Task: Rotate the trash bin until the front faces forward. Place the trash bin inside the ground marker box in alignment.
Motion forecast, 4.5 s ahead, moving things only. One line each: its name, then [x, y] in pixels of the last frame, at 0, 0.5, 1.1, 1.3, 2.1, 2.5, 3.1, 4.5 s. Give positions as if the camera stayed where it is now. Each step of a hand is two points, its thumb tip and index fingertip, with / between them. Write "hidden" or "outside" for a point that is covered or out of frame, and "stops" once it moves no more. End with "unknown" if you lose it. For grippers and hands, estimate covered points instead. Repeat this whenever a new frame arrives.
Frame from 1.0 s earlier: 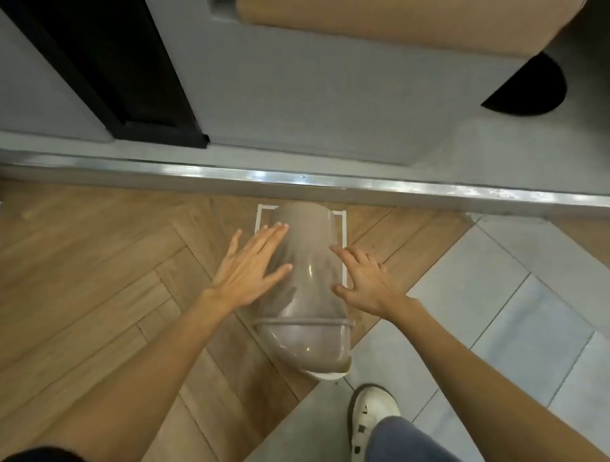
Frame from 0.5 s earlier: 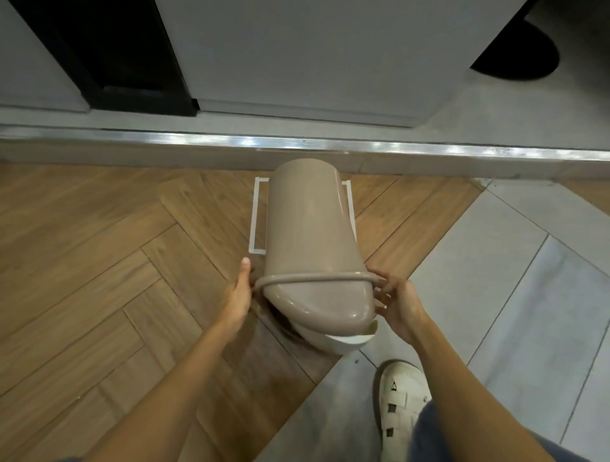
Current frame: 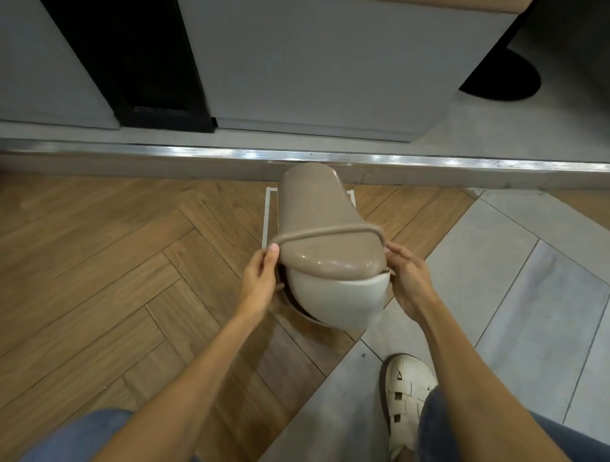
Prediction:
beige trash bin with white swing lid: [329, 248] [342, 214] [334, 229] [338, 226] [334, 230] [336, 226] [334, 180] [325, 156]
left hand: [276, 241]/[285, 245] [270, 175]/[277, 181] [271, 199]/[274, 201] [274, 230]/[277, 237] [264, 220]/[266, 216] [266, 234]/[275, 222] [279, 187]/[281, 178] [277, 158]/[283, 156]
right hand: [383, 254]/[378, 246] [403, 191]/[392, 189] [399, 208]/[394, 203] [405, 209]/[398, 200] [400, 196]/[373, 209] [397, 210]/[380, 203] [400, 147]/[395, 173] [374, 141]/[356, 144]

